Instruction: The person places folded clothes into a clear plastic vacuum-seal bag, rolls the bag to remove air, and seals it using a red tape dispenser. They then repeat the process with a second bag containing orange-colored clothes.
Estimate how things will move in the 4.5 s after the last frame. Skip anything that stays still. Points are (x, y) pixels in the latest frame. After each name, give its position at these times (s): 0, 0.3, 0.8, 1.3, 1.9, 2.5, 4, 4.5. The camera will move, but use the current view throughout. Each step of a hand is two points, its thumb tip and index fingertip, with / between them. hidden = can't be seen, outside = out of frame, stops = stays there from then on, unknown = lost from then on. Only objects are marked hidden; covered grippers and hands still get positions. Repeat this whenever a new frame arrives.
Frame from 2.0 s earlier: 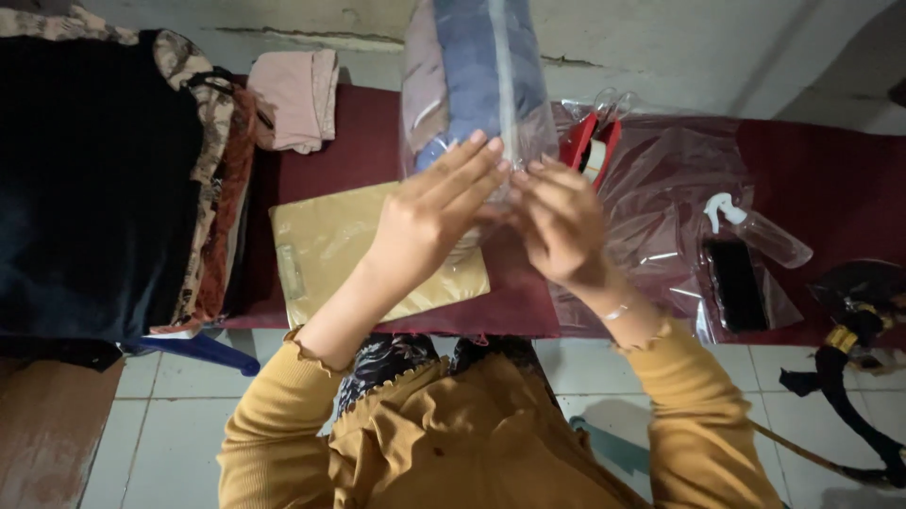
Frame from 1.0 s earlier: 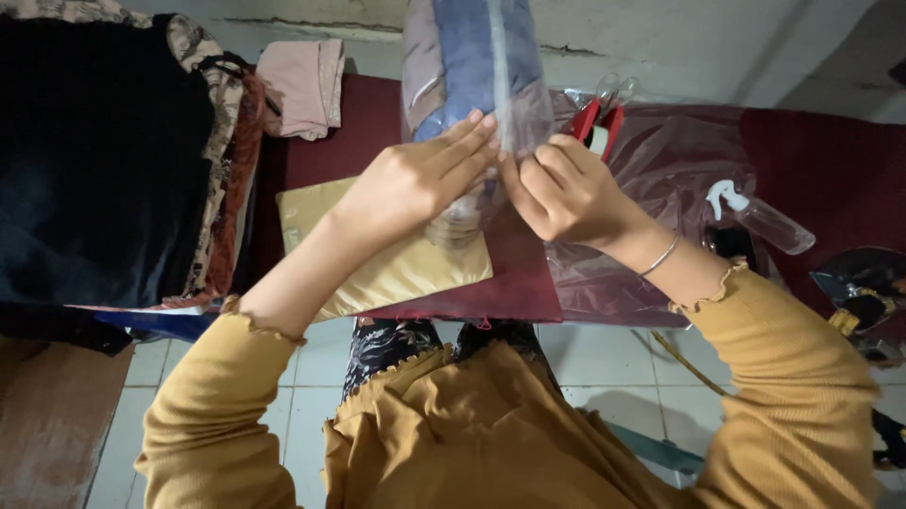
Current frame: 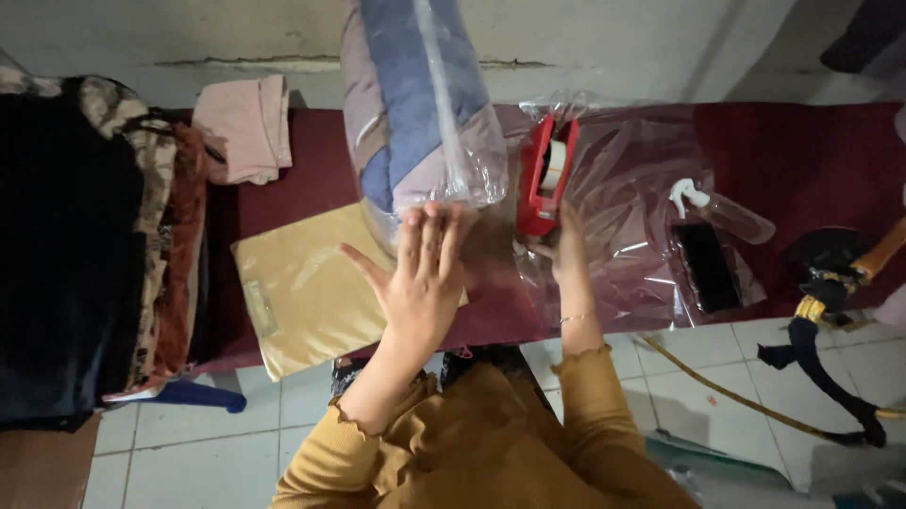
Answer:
clear plastic bag of folded clothes: (422, 113) (427, 119) (425, 124) (419, 136) (414, 129) (418, 161) stops
red tape dispenser: (546, 175) (557, 172) (552, 174) (552, 174) (552, 174) (547, 184) (486, 224) (456, 278)
left hand: (446, 254)/(452, 209) (447, 251)/(452, 209) (467, 257)/(461, 220) (454, 260)/(459, 237) (462, 259)/(464, 224) (468, 319)/(453, 284) (508, 282)/(488, 303) (494, 320)/(504, 300)
right hand: (570, 204)/(560, 199) (560, 212)/(552, 214) (552, 238)/(553, 235) (481, 216)/(585, 151) (480, 238)/(549, 200) (540, 217)/(566, 213) (527, 364)/(527, 363) (539, 352)/(537, 353)

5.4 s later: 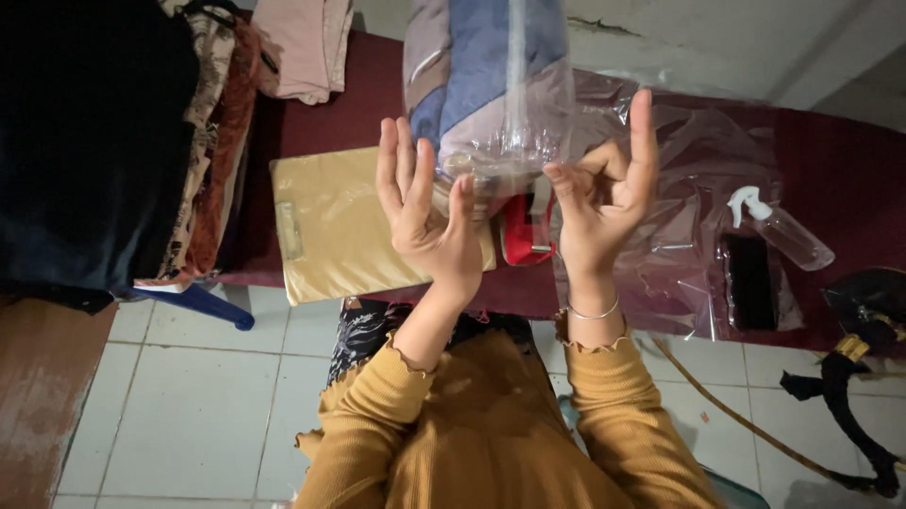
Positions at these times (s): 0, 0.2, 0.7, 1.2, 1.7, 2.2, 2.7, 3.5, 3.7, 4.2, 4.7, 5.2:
clear plastic bag of folded clothes: (486, 92) (490, 92) (483, 88) (503, 90) (502, 84) (485, 74) (492, 86) (502, 65) (467, 88) (423, 92) (478, 109) (471, 85)
left hand: (461, 174)/(427, 140) (458, 170)/(426, 140) (454, 174)/(328, 155) (483, 164)/(475, 146) (451, 211)/(447, 159) (509, 195)/(449, 113) (451, 150)/(459, 123) (405, 9)/(446, 12) (345, 91)/(357, 70) (383, 192)/(349, 167) (490, 257)/(489, 213) (529, 241)/(486, 232)
right hand: (544, 167)/(638, 109) (543, 169)/(632, 124) (562, 194)/(647, 137) (535, 177)/(590, 101) (530, 176)/(584, 98) (548, 167)/(558, 109) (576, 113)/(577, 97) (469, 203)/(581, 181) (566, 125)/(621, 106) (501, 156)/(521, 102) (530, 240)/(546, 167) (516, 215)/(545, 163)

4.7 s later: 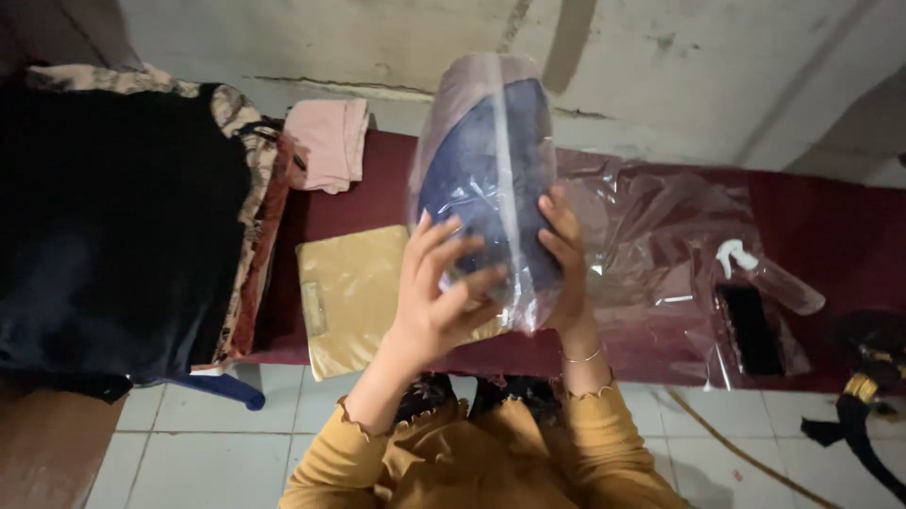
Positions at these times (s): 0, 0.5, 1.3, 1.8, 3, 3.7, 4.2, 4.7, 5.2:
clear plastic bag of folded clothes: (484, 191) (478, 174) (479, 174) (482, 163) (475, 154) stops
left hand: (500, 307)/(498, 270) (533, 291)/(498, 287) (506, 298)/(506, 300) (495, 315)/(470, 276) (500, 272)/(515, 245) (486, 266)/(495, 221) (477, 241)/(493, 211) (468, 241)/(482, 224) (486, 257)/(488, 219)
right hand: (534, 290)/(541, 229) (520, 270)/(541, 227) (495, 271)/(528, 218) (510, 259)/(497, 246) (489, 286)/(484, 283) (500, 252)/(504, 236) (511, 233)/(505, 220) (501, 259)/(497, 250) (498, 262)/(503, 244)

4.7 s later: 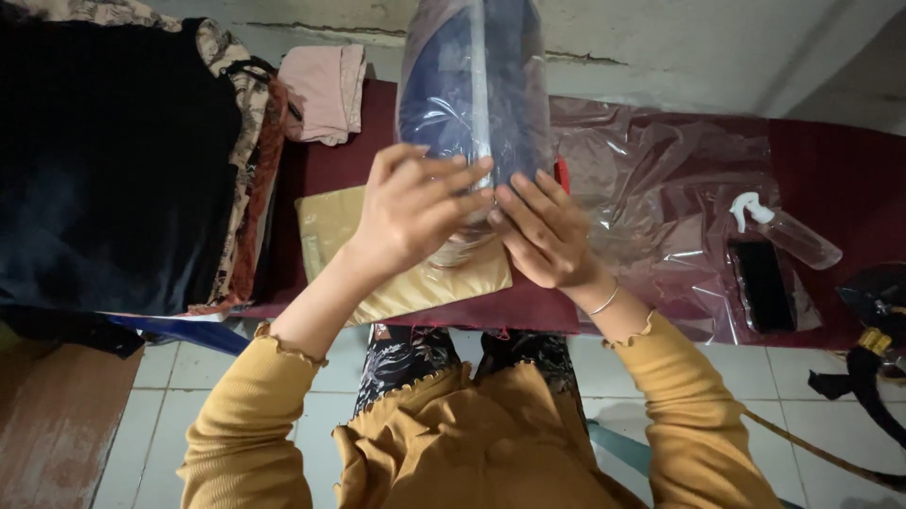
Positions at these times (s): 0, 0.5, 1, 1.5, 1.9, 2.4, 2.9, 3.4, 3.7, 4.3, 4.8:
clear plastic bag of folded clothes: (473, 102) (475, 101) (473, 102) (461, 111) (466, 120) (480, 131) (481, 125) (495, 130) (497, 130) (484, 135) (484, 135)
red tape dispenser: (561, 178) (561, 178) (561, 178) (561, 178) (561, 178) (573, 207) stops
left hand: (466, 206)/(480, 187) (484, 223)/(487, 181) (457, 209)/(471, 171) (455, 216)/(470, 193) (471, 238)/(469, 196) (477, 247)/(484, 222) (480, 249)/(476, 255) (495, 261)/(494, 254) (490, 262)/(492, 255) (530, 280)/(546, 273) (537, 317)/(539, 310)
right hand: (502, 226)/(496, 216) (498, 230)/(504, 210) (506, 198)/(502, 175) (504, 216)/(496, 190) (620, 243)/(622, 233) (575, 263)/(570, 266) (577, 281)/(583, 280) (541, 226)/(651, 181) (520, 214)/(605, 174) (571, 276)/(568, 273) (579, 255)/(563, 251)

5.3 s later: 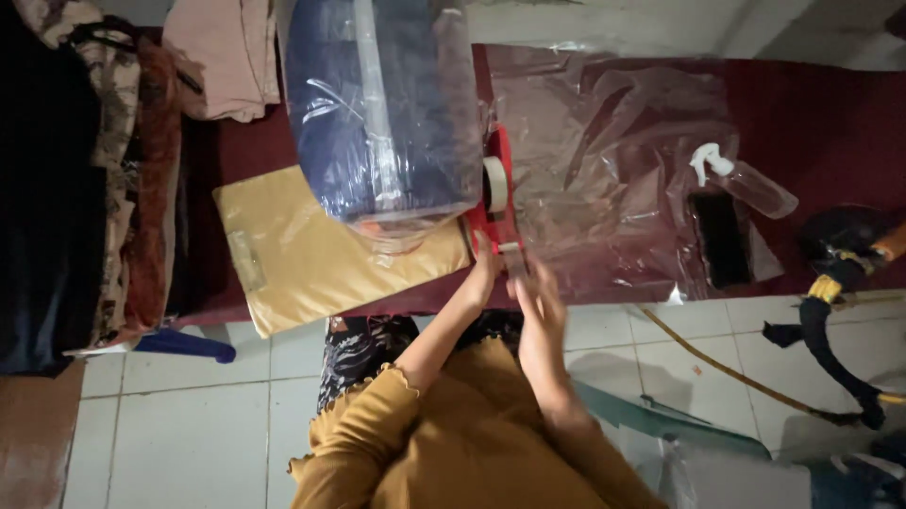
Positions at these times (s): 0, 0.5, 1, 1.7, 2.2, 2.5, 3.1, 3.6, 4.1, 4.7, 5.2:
clear plastic bag of folded clothes: (382, 120) (382, 120) (382, 120) (367, 121) (358, 113) (370, 117) (375, 130) (330, 76) stops
red tape dispenser: (494, 195) (498, 191) (428, 283) (428, 283) (428, 283) (428, 283) (428, 283) (428, 283) (490, 213) (499, 203) (467, 212)
long strip of clear tape: hidden hidden hidden hidden hidden hidden hidden hidden (514, 282) (554, 355) (497, 276)
left hand: (480, 246)/(518, 272) (517, 264)/(493, 282) (419, 312)/(425, 274) (381, 201)/(337, 170) (392, 209)/(312, 142) (366, 222)/(366, 161) (314, 181)/(226, 116) (478, 282)/(502, 298) (470, 223)/(525, 249) (523, 253)/(514, 265) (528, 232)/(548, 199)
right hand: (521, 288)/(513, 288) (526, 333)/(518, 336) (523, 297)/(536, 244) (449, 197)/(528, 144) (409, 242)/(523, 119) (449, 227)/(534, 115) (511, 159)/(539, 103) (531, 249)/(518, 240) (534, 343)/(528, 308) (627, 485)/(592, 489) (533, 385)/(530, 379)

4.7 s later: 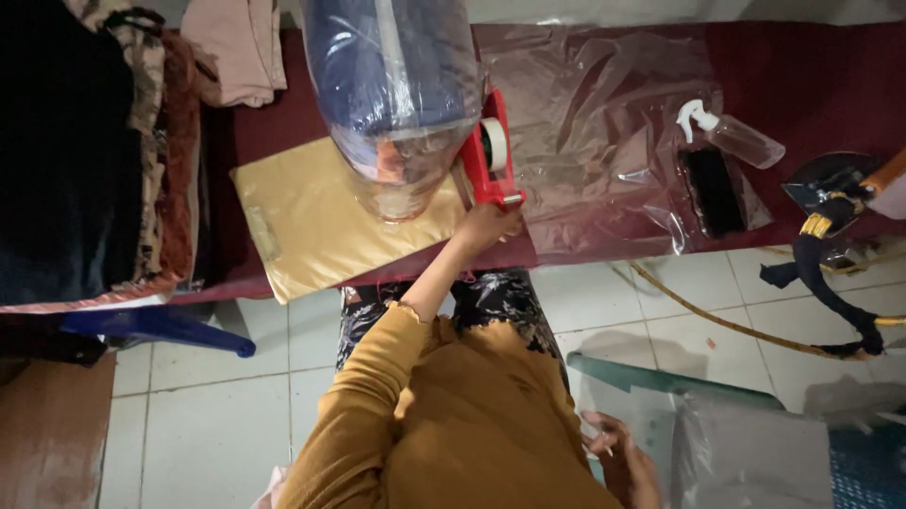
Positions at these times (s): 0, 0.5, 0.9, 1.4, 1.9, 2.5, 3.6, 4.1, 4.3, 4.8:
clear plastic bag of folded clothes: (394, 96) (394, 96) (394, 96) (394, 96) (394, 96) (398, 52) (360, 32) (330, 65) (360, 159) (395, 198)
red tape dispenser: (491, 153) (460, 134) (376, 83) stops
long strip of clear tape: (552, 314) (493, 220) (357, 5) (385, 46) (396, 55) (413, 57) (371, 22) (329, 77) (358, 164) hidden
left hand: (518, 216)/(509, 230) (520, 97)/(537, 79) unknown
right hand: (629, 433)/(596, 440) (533, 337)/(531, 332) (424, 266)/(445, 219) (406, 245)/(411, 192) (406, 243)/(397, 228) (406, 208)/(401, 189) (452, 204)/(445, 197) (414, 168)/(395, 130) (440, 261)/(431, 211) (462, 172)/(454, 100)

